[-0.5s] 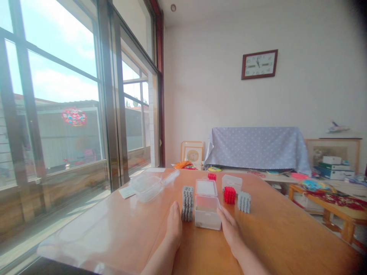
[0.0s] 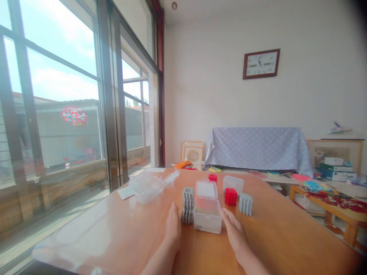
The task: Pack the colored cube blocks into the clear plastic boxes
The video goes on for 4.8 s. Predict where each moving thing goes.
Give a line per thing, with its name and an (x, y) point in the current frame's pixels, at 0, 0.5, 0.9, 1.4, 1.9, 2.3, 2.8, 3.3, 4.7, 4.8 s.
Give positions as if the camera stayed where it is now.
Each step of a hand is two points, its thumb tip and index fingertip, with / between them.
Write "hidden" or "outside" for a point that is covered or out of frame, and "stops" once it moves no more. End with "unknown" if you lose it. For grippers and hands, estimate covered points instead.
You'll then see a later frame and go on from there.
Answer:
gray lattice block: (188, 192) (188, 192) (188, 192) (191, 189) (201, 205) (200, 209) (200, 209) (200, 209) hidden hidden
gray lattice block: hidden hidden hidden hidden (188, 192) (188, 192) (188, 192) (188, 192) (200, 209) (200, 209)
left hand: (174, 206)/(176, 204) (164, 193)/(171, 192) (163, 192)/(169, 193) (164, 192)/(170, 194) stops
right hand: (223, 213)/(221, 208) (203, 197)/(202, 189) (192, 195)/(189, 183) (196, 193)/(193, 182) (208, 209)/(204, 204) (205, 204)/(205, 210) (200, 201)/(202, 209) (192, 196)/(190, 185) (205, 206)/(205, 211) (205, 204)/(206, 211)

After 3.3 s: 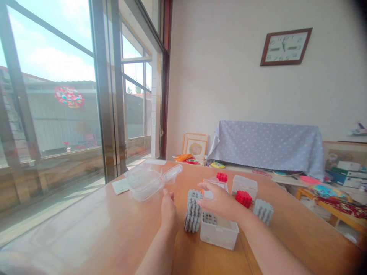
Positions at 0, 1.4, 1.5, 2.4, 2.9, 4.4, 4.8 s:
gray lattice block: (195, 196) (209, 217) (209, 217) (209, 218) (209, 218) hidden hidden
gray lattice block: hidden (194, 196) (194, 196) (194, 196) (194, 196) (209, 216) (209, 217)
right hand: (201, 202)/(198, 186) (215, 214)/(215, 220) (214, 212)/(216, 220) (215, 202)/(213, 204) (201, 204)/(196, 189) (216, 212)/(215, 218) (215, 211)/(215, 218)

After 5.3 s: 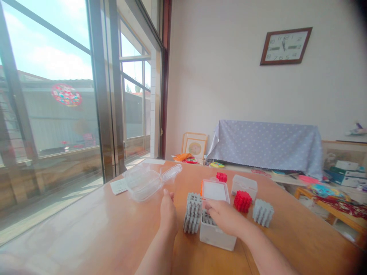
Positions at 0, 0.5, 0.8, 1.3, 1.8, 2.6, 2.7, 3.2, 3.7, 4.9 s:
gray lattice block: (194, 198) (194, 198) (194, 198) (194, 198) (209, 198) (209, 215) stops
left hand: (166, 191)/(174, 193) (165, 191)/(174, 193) (166, 191)/(174, 193) (166, 191)/(174, 194) (165, 192)/(174, 193) (165, 192)/(174, 193) (165, 191)/(174, 193) (166, 191)/(174, 193) (167, 191)/(174, 194) (197, 208)/(200, 193)
right hand: (210, 211)/(209, 217) (202, 206)/(199, 189) (203, 205)/(199, 193) (200, 209)/(194, 190) (211, 205)/(209, 193) (214, 221)/(210, 218) (215, 220)/(210, 218) (214, 209)/(206, 208) (239, 205)/(235, 207) (235, 209)/(230, 208)

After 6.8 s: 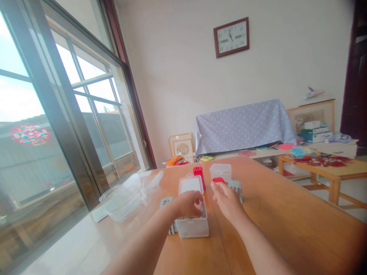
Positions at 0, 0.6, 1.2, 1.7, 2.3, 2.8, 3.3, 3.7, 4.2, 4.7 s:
left hand: (200, 217)/(203, 202) (200, 219)/(203, 205) (201, 217)/(203, 204) (204, 217)/(203, 202) (204, 208)/(203, 200) (198, 205)/(203, 202) (187, 206)/(194, 204) (169, 209)/(173, 206) (151, 213)/(157, 208) (141, 222)/(148, 215)
right hand: (214, 183)/(213, 194) (213, 184)/(213, 194) (213, 183)/(213, 193) (213, 184)/(212, 193) (212, 184)/(211, 193) (213, 185)/(211, 191) (201, 200)/(197, 200) (190, 216)/(195, 220) (188, 223)/(196, 216) (190, 230)/(198, 214)

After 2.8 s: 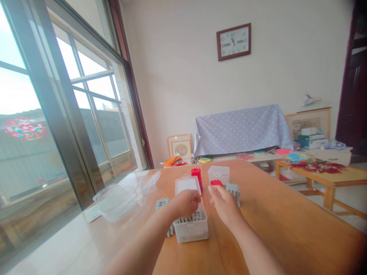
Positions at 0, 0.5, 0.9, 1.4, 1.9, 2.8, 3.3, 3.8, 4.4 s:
left hand: (196, 208)/(201, 205) (184, 209)/(192, 207) (165, 212)/(170, 209) (146, 216)/(153, 211) (135, 224)/(144, 218) (141, 227)/(149, 222) (160, 226)/(171, 219) (178, 243)/(188, 233) (179, 248)/(189, 234)
right hand: (211, 187)/(209, 194) (198, 203)/(195, 203) (187, 220)/(192, 224) (184, 227)/(193, 219) (186, 233)/(195, 217) (192, 213)/(195, 211) (188, 207)/(191, 206) (179, 190)/(190, 199) (172, 198)/(185, 203)

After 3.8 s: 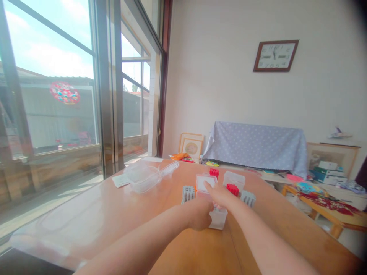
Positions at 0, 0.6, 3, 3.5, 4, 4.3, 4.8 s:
left hand: (207, 221)/(212, 217) (207, 225)/(213, 218) (216, 207)/(220, 207) (220, 215)/(215, 208) (219, 217)/(215, 209) (216, 200)/(215, 199) (190, 193)/(193, 183)
right hand: (205, 182)/(210, 192) (197, 187)/(204, 195) unknown

